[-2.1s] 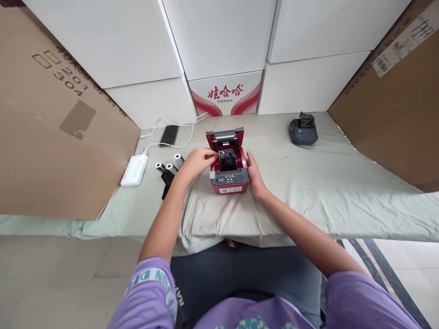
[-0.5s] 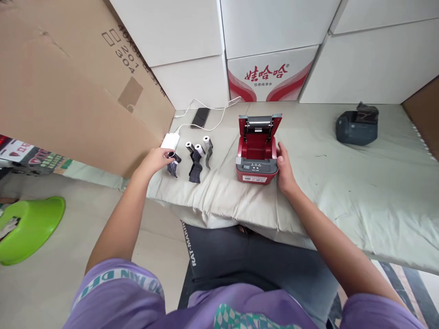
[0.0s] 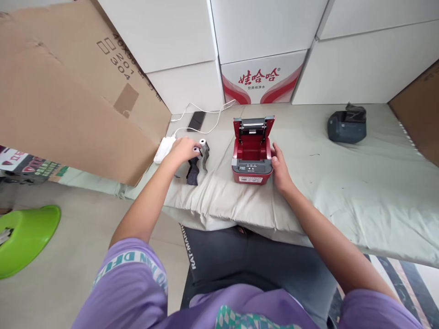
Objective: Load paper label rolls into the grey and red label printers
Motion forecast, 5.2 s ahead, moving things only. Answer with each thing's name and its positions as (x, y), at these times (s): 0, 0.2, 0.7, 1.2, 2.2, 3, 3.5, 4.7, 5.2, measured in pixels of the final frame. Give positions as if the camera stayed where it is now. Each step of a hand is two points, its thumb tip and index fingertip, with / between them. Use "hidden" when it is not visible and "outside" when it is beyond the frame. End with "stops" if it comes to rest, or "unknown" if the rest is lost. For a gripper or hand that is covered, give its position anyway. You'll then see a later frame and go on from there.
red label printer: (252, 159) (251, 160) (250, 160) (249, 161) (252, 159) (257, 157) (374, 154) stops
small grey label printer: (346, 126) (346, 126) (346, 126) (346, 126) (346, 126) (346, 126) (346, 126) hidden (307, 101)
white roll with dark paper tail: (196, 151) (195, 148) (253, 149) (250, 156) hidden hidden hidden hidden hidden
left hand: (198, 154)/(200, 149) (199, 146)/(197, 143) (253, 151)/(248, 146) (247, 156)/(247, 154) (250, 150)/(245, 162) (257, 179)/(242, 145) (357, 184)/(335, 135) (329, 186)/(326, 164) (282, 136)/(285, 130)
right hand: (273, 157)/(270, 142) (272, 157)/(268, 143) (270, 156)/(266, 143) (269, 156)/(265, 143) (268, 156)/(266, 143) (258, 184)/(267, 140) (367, 175)/(393, 138) unknown

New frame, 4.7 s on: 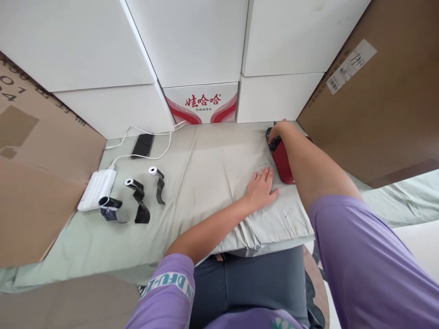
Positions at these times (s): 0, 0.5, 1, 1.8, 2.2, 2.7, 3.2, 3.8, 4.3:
small grey label printer: hidden (247, 120) (225, 170) (225, 183) stops
left hand: (278, 189)/(272, 170) (234, 153)/(236, 147) (215, 161)/(221, 159) (215, 183)/(219, 169) (211, 185)/(216, 171) (210, 182)/(215, 173) (210, 180)/(218, 171) (214, 164)/(210, 174) (211, 158)/(210, 172)

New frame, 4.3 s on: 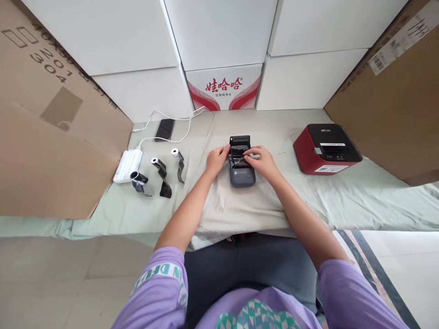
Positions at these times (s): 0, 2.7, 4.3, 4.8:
black label roll with white end: (158, 164) (226, 140) (240, 156) (241, 158)
black label roll with white end: (240, 158) (189, 149) stops
right hand: (246, 155)/(243, 153) (222, 147)/(231, 139) (242, 161)/(239, 154) (243, 161)/(242, 157)

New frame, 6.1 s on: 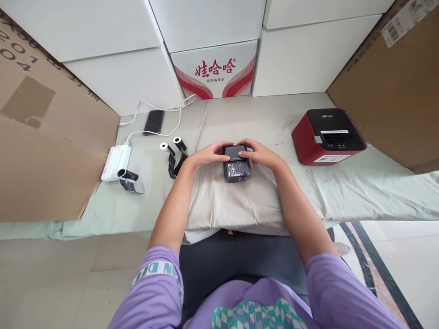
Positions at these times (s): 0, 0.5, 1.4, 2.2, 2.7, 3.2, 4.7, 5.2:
red label printer: (329, 137) (329, 137) (329, 137) (329, 137) (327, 139) (293, 140) (224, 148) (224, 150)
small grey label printer: (237, 163) (237, 164) (245, 146) (267, 106) stops
left hand: (231, 160)/(236, 145) (231, 161)/(237, 147) (223, 145)/(226, 138) (221, 143)/(225, 136) (288, 132)/(280, 125) (268, 131)/(266, 123) (208, 152)/(205, 126) (209, 148)/(202, 123)
right hand: (237, 155)/(236, 148) (238, 156)/(237, 146) (235, 158)/(247, 151) (256, 119)/(278, 110) (372, 142)/(355, 137) (313, 147)/(314, 127) (244, 136)/(234, 127) (244, 135)/(234, 127)

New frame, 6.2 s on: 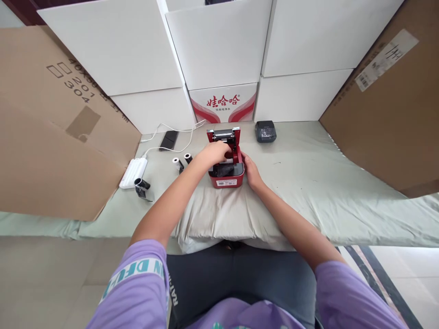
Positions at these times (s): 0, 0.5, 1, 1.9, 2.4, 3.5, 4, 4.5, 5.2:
white roll with dark paper tail: (226, 161) (226, 160) (163, 161) (164, 175) stops
white roll with dark paper tail: (177, 162) (177, 162) (177, 162) (173, 157) (222, 154) (227, 161) (227, 161) hidden hidden
left hand: (226, 161)/(232, 159) (223, 163)/(227, 161) (166, 163)/(161, 155) (182, 159)/(179, 149) (222, 160)/(234, 147) (222, 134)/(225, 132) (221, 142)/(222, 151) (220, 153)/(222, 164) (224, 157)/(227, 156)

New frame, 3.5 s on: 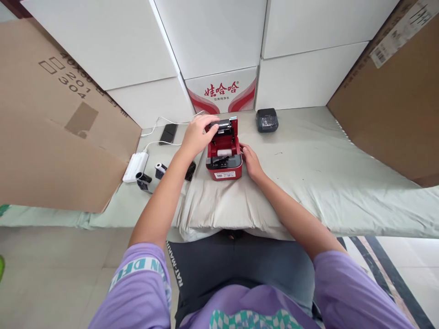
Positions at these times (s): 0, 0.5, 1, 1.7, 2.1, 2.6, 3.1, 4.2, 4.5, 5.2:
left hand: (219, 126)/(222, 123) (216, 133)/(220, 143) (217, 146)/(219, 156) (222, 149)/(225, 148) (221, 151)/(225, 144) (220, 146)/(222, 147) (219, 143)/(222, 142) (226, 151)/(228, 145) (225, 153)/(227, 142) (214, 166)/(204, 149)

